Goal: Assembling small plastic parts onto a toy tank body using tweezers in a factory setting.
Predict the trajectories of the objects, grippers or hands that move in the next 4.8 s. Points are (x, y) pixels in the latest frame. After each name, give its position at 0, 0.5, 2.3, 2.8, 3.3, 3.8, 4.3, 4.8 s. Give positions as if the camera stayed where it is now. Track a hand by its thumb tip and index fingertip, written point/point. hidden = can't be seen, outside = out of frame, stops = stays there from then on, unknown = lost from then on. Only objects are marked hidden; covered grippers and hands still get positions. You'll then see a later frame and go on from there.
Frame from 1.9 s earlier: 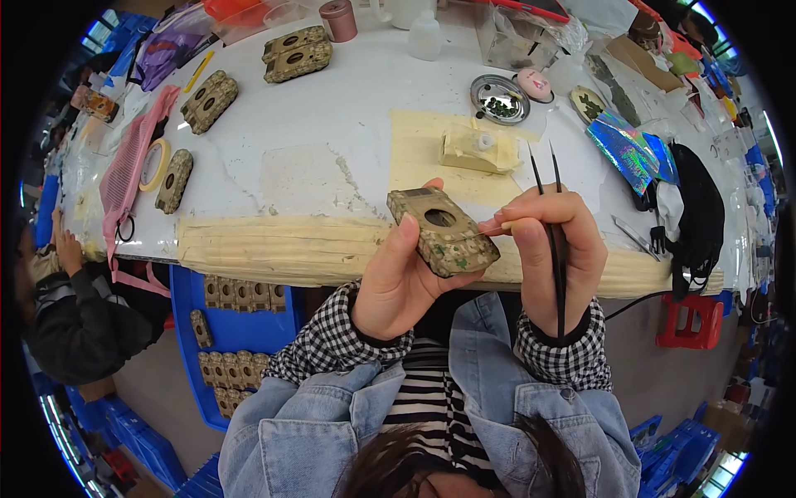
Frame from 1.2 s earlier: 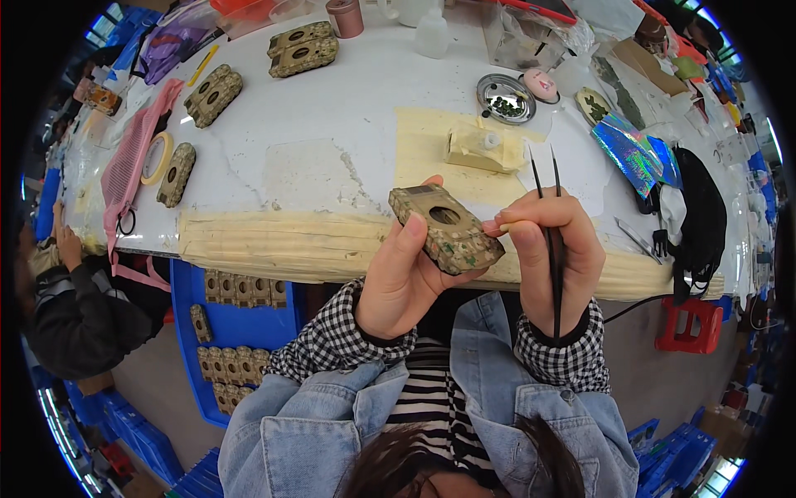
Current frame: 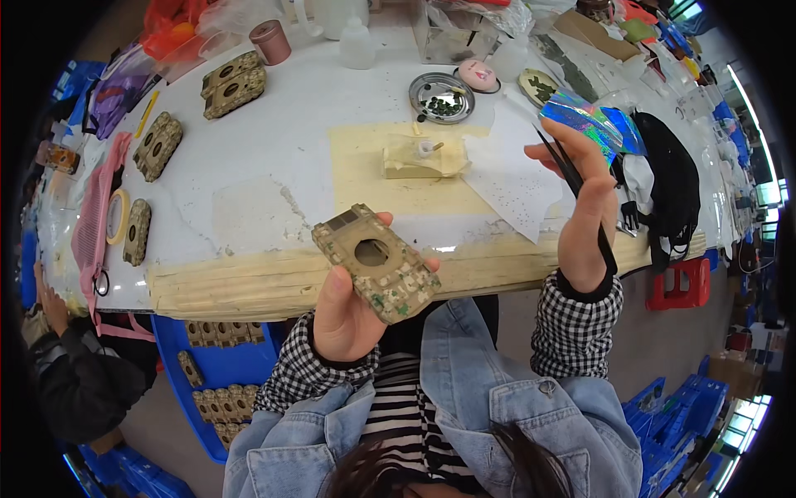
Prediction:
camouflage toy tank body: (376, 264) (428, 277) hidden (429, 276) (432, 259) (430, 242) stops
black tweezers: (580, 193) (595, 209) (592, 198) (592, 198) (600, 200) (556, 245) (550, 268) (550, 270)
left hand: (321, 261)/(382, 215) (373, 284)/(442, 225) unknown
right hand: (585, 169)/(553, 132) (579, 201)/(566, 193) (577, 187)/(558, 191) (578, 187)/(559, 190) (592, 186)/(562, 189) (545, 237)/(511, 230) (514, 260)/(492, 248) unknown

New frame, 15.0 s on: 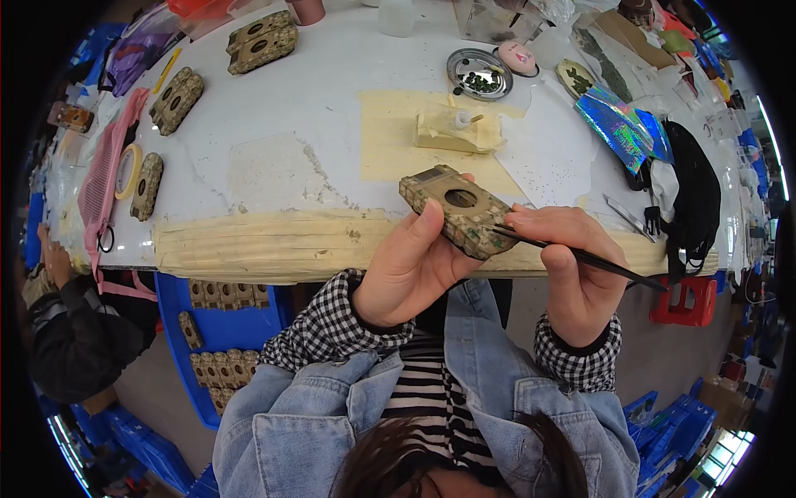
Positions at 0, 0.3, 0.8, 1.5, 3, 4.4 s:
camouflage toy tank body: hidden hidden (461, 210) (452, 210) (379, 213) (389, 176)
black tweezers: (579, 255) (579, 255) (594, 248) hidden (627, 391) (525, 155)

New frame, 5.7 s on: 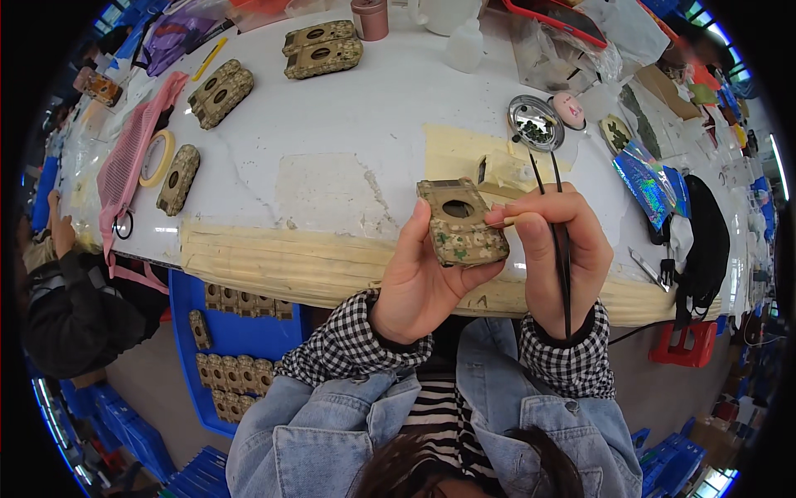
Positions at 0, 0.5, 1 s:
black tweezers: (560, 244) (558, 244) (607, 219)
thin glue applicator with wooden handle: (500, 223) (498, 223) (561, 174)
right hand: (515, 218)/(516, 210) (514, 216)/(515, 210) (583, 175)/(587, 176)

